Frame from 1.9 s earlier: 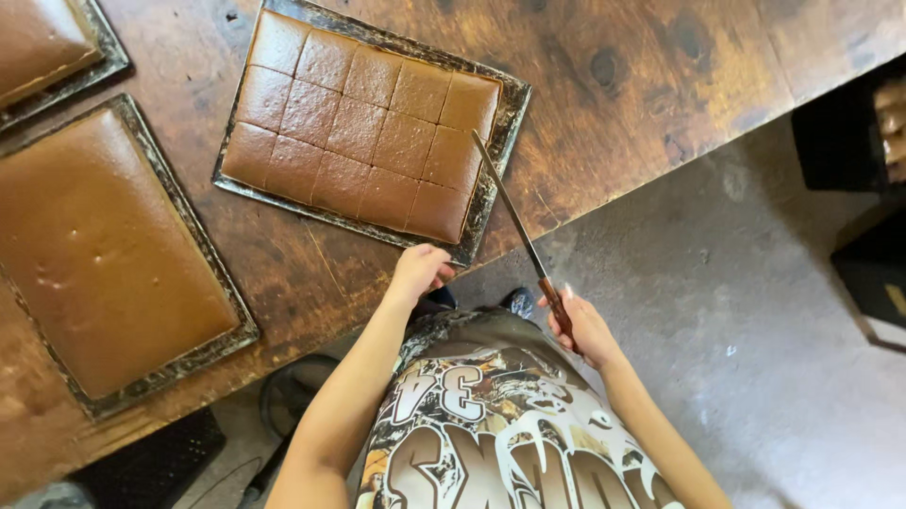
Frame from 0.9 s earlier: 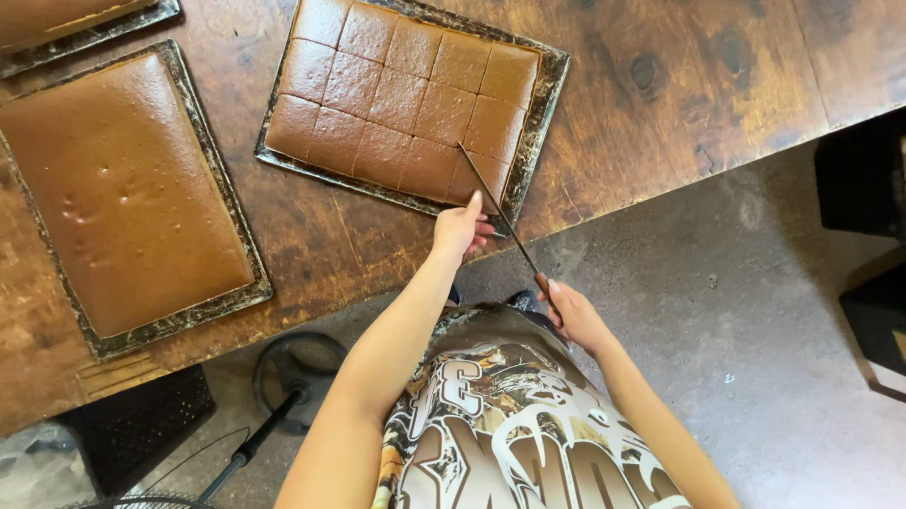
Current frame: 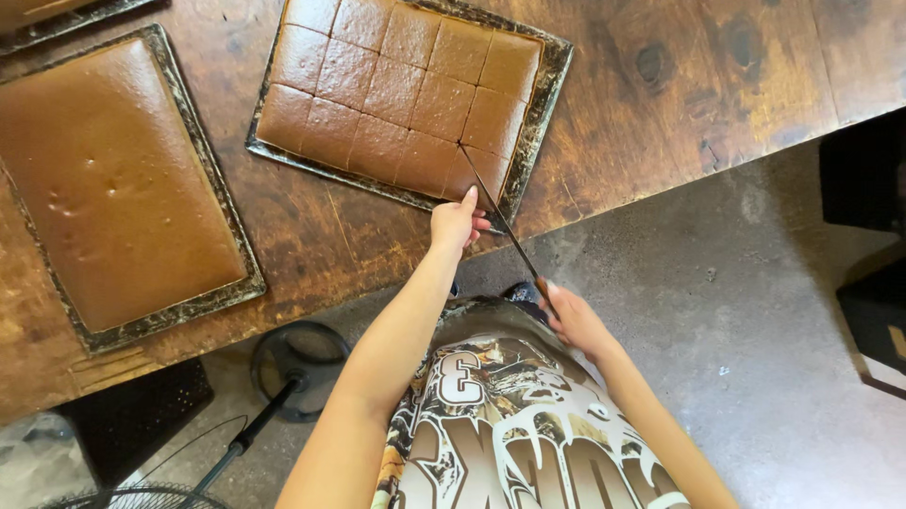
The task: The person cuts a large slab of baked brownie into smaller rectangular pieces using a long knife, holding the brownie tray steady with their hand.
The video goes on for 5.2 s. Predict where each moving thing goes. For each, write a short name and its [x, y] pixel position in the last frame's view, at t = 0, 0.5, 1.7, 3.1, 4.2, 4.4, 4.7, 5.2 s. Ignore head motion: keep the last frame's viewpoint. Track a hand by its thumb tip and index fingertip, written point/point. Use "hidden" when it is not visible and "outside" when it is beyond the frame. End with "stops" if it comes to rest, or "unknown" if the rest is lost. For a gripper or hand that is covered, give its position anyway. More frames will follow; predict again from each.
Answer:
long knife with wooden handle: [514, 240] [498, 234] [584, 225] [587, 239] [569, 297] [535, 287] [548, 290] [549, 286]
tray of sliced brownie: [405, 99] [393, 105] [417, 76] [401, 97] [447, 133] [455, 131] [455, 131] [448, 129]
left hand: [472, 189]/[481, 214] [463, 187]/[472, 210] [390, 59]/[395, 37] [283, 22]/[244, 35] [474, 260]/[470, 276] [508, 263]/[499, 275] [509, 267]/[501, 276] [517, 259]/[512, 268]
right hand: [551, 287]/[540, 309] [539, 291]/[529, 305] [576, 291]/[558, 295] [574, 302]/[560, 302] [584, 340]/[557, 343] [565, 348]/[542, 358] [579, 346]/[555, 354] [581, 340]/[558, 351]

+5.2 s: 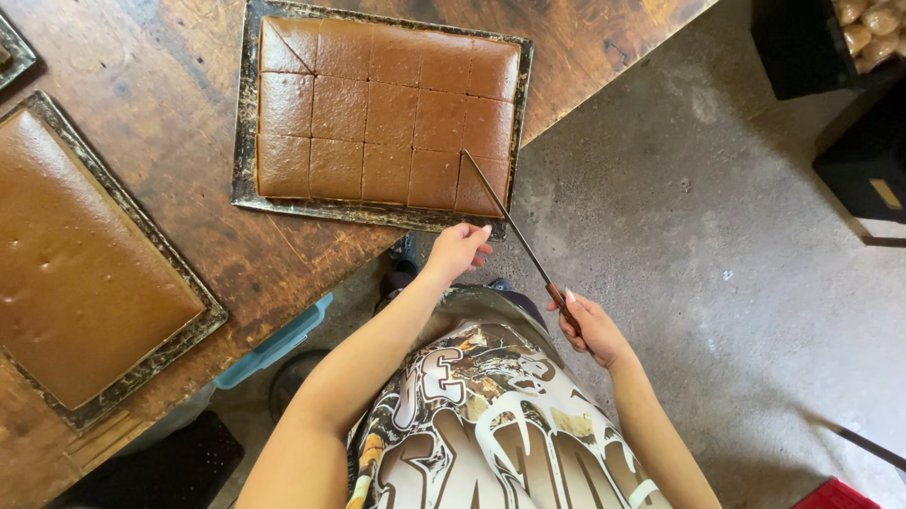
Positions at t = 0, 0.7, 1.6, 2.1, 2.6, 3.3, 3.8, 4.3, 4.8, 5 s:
long knife with wooden handle: [525, 247] [525, 248] [523, 247] [536, 272] [614, 403] [671, 237] [380, 249] [388, 246] [371, 244] [382, 246]
tray of sliced brownie: [385, 119] [383, 118] [388, 116] [380, 108] [378, 140] [365, 160] [312, 181] stops
left hand: [488, 229]/[487, 239] [478, 197]/[489, 223] [479, 198]/[490, 221] [474, 197]/[486, 219] [481, 247]/[482, 259] [369, 292]/[309, 255] [387, 291]/[330, 245] [387, 284]/[339, 244] [329, 248]/[296, 225] [331, 250]/[296, 224]
right hand: [569, 292]/[551, 309] [570, 296]/[556, 314] [567, 300]/[555, 320] [599, 360]/[584, 377] [624, 412]/[614, 431] [655, 310]/[653, 307] [445, 272]/[444, 294] [448, 266]/[452, 288] [433, 264]/[443, 286] [442, 267]/[452, 291]

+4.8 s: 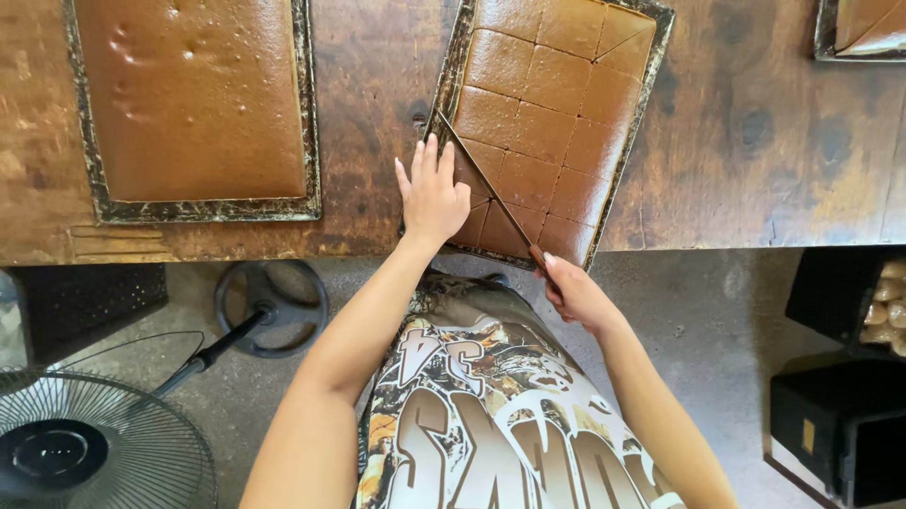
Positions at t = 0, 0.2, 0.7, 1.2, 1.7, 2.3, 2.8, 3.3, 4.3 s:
long knife with wooden handle: [503, 206] [509, 215] [495, 204] [519, 236] [512, 228] [523, 260] [601, 297] [522, 161] [514, 163]
left hand: [461, 185]/[447, 144] [460, 186]/[444, 142] [468, 179]/[447, 144] [467, 179]/[447, 144] [507, 234]/[506, 193] [501, 250]/[519, 224] [483, 173]/[492, 142] [472, 132]/[454, 89] [477, 126]/[454, 90]
right hand: [553, 260]/[539, 282] [557, 267]/[544, 291] [549, 262]/[540, 284] [574, 298]/[563, 319] [562, 284]/[551, 304] [569, 308]/[561, 323] [647, 358]/[623, 373] [573, 212]/[557, 237] [562, 210]/[552, 238]

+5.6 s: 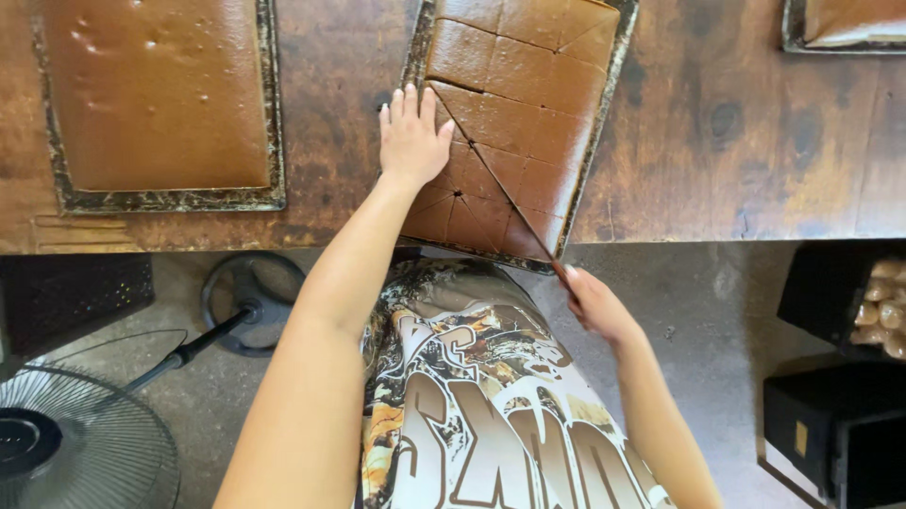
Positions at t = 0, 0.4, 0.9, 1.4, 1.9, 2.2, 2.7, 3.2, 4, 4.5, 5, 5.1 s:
long knife with wooden handle: [510, 198] [511, 205] [514, 222] [574, 318] [621, 300] [518, 133] [507, 106] [510, 111] [508, 114] [533, 148] [543, 174] [531, 160]
left hand: [451, 125]/[426, 88] [524, 259]/[555, 210] [520, 256]/[546, 237] [507, 248]/[536, 226] [531, 216]/[530, 180] [517, 152]/[491, 105] [468, 89]/[455, 47] [477, 88]/[448, 49] [475, 88]/[449, 48] [475, 85]/[449, 45] [473, 86]/[447, 46] [469, 84]/[441, 43]
right hand: [573, 275]/[567, 297] [572, 278]/[567, 299] [564, 277]/[559, 296] [627, 379]/[611, 395] [651, 354]/[626, 370] [568, 195]/[551, 218] [559, 160]/[545, 187] [560, 162]/[548, 190] [558, 163]/[549, 194] [593, 212]/[585, 243] [618, 260]/[607, 283] [611, 253]/[602, 275]

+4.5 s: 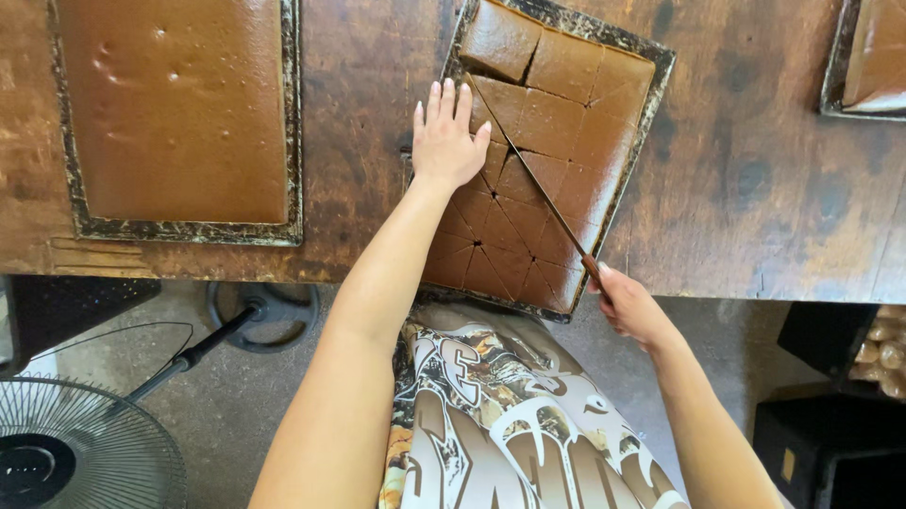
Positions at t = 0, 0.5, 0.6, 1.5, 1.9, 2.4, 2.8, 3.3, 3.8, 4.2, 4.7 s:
long knife with wooden handle: [541, 192] [549, 217] [538, 203] [619, 359] [620, 277] [574, 100] [537, 109] [528, 97] [526, 106] [529, 111] [533, 118]
left hand: [485, 128]/[461, 85] [482, 128]/[458, 86] [479, 126]/[452, 83] [568, 280]/[586, 231] [491, 104]/[493, 58] [491, 59]/[481, 27] [493, 63]/[479, 22] [495, 66]/[470, 21] stops
right hand: [599, 263]/[589, 291] [622, 310]/[610, 331] [615, 303]/[605, 322] [671, 422]/[651, 436] [657, 340]/[632, 353] [620, 167]/[600, 190] [589, 163]/[573, 191] [581, 156]/[572, 185] [579, 165]/[570, 194] [578, 166]/[571, 195] [580, 174]/[572, 204]

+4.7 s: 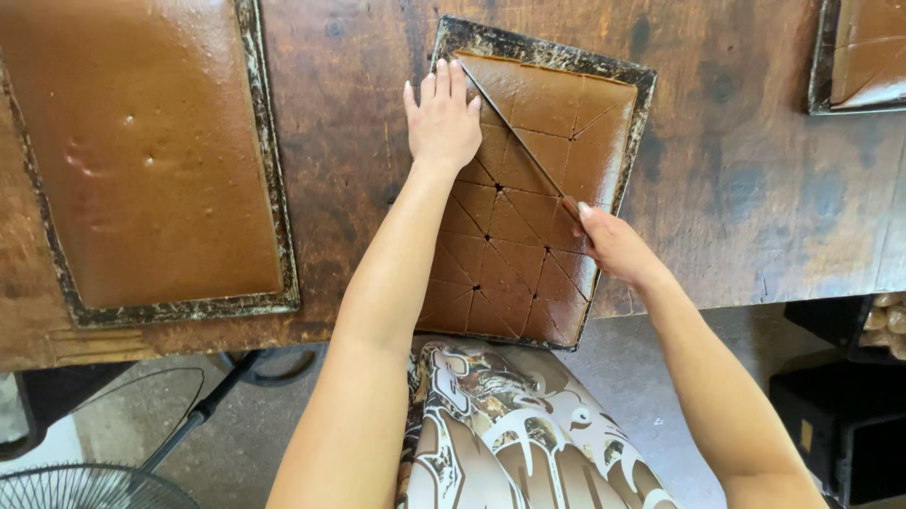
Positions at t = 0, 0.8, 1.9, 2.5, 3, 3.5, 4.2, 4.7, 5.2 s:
long knife with wooden handle: [528, 153] [561, 196] [664, 358] [589, 159] [571, 129] [573, 143] [585, 166] [621, 220] [626, 338]
left hand: [479, 105]/[453, 63] [480, 97]/[453, 55] [597, 244]/[599, 190] [532, 96]/[519, 56] [531, 89]/[512, 60] [527, 88]/[505, 60] [528, 88]/[504, 56] [601, 239]/[624, 191] [508, 190]/[490, 159]
right hand: [581, 206]/[575, 235] [638, 293]/[629, 316] [707, 413]/[686, 431] [641, 219]/[624, 246] [627, 188]/[619, 219] [626, 208]/[617, 237] [644, 242]/[637, 271] [660, 269]/[647, 279] [642, 390]/[627, 391]

